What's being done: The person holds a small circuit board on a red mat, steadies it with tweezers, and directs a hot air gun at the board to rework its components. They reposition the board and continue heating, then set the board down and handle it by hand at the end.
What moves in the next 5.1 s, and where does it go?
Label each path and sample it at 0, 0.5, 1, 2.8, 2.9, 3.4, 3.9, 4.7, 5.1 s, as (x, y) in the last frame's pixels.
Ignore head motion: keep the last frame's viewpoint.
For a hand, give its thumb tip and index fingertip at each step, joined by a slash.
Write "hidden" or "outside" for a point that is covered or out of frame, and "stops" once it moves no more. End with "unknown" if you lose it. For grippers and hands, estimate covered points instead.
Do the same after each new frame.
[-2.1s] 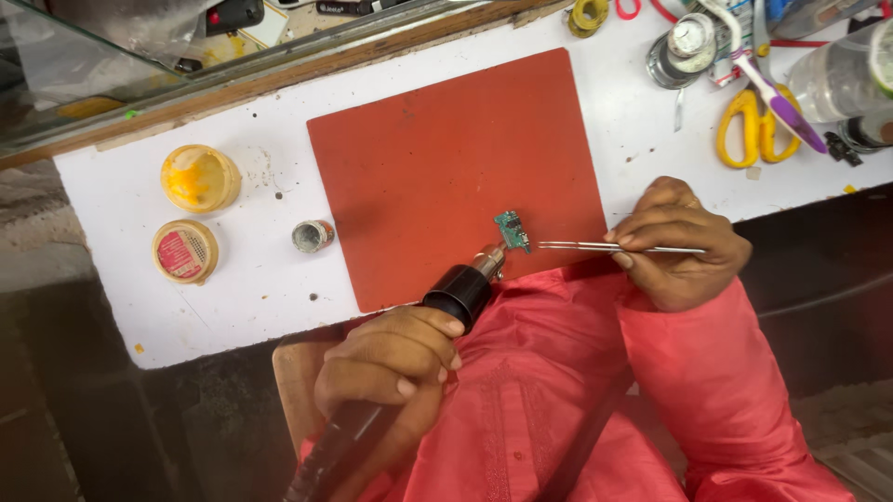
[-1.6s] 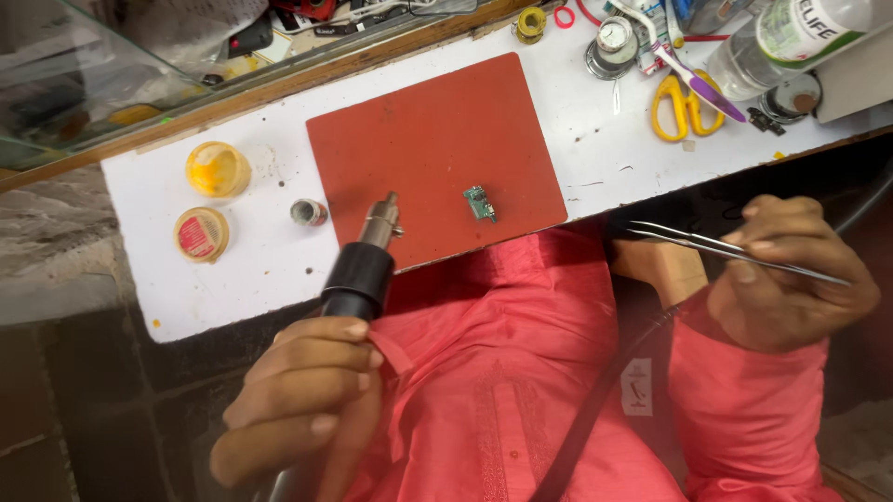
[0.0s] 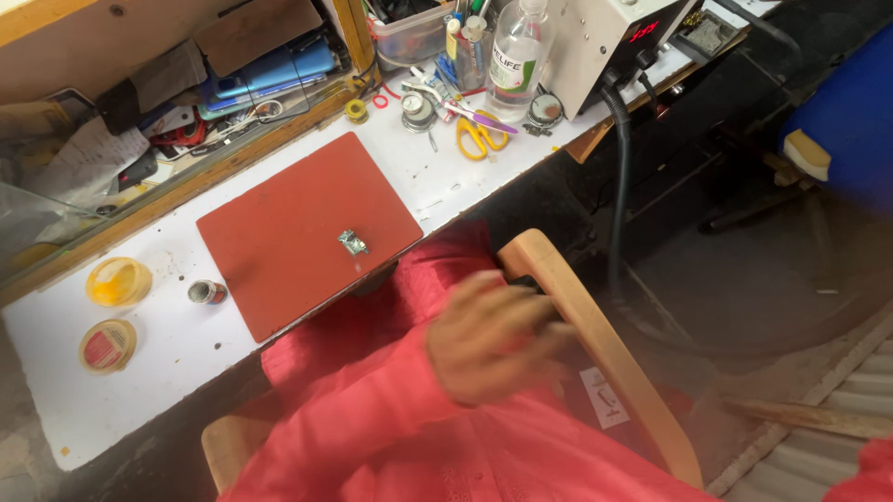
metal tweezers: hidden hidden hidden hidden hidden (525, 244) (469, 215) (409, 175) (407, 175)
left hand: (554, 349)/(556, 325) (385, 287)/(339, 260) (375, 288)/(340, 264) (372, 302)/(353, 299) (373, 304)/(355, 300) (374, 304)/(360, 302) (372, 299)/(358, 298) stops

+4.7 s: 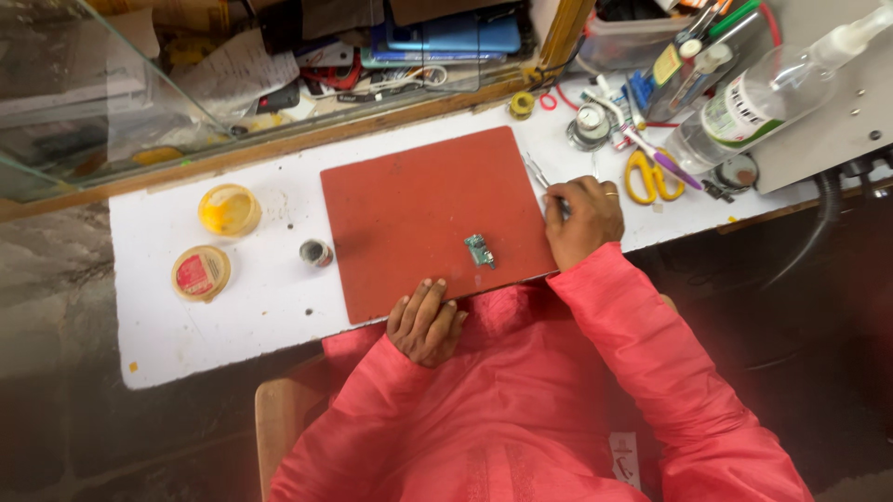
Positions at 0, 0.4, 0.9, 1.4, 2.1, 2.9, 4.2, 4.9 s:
small green circuit board: (480, 251) (480, 251) (480, 251) (480, 251) (480, 251) (480, 254) (450, 237) (450, 238)
left hand: (463, 304)/(452, 299) (461, 304)/(450, 298) (460, 310)/(450, 307) (462, 308)/(452, 307) (466, 303)/(455, 298) (462, 249)/(482, 233) (437, 251)/(432, 230) (433, 256)/(429, 212)
right hand: (553, 198)/(552, 193) outside outside unknown

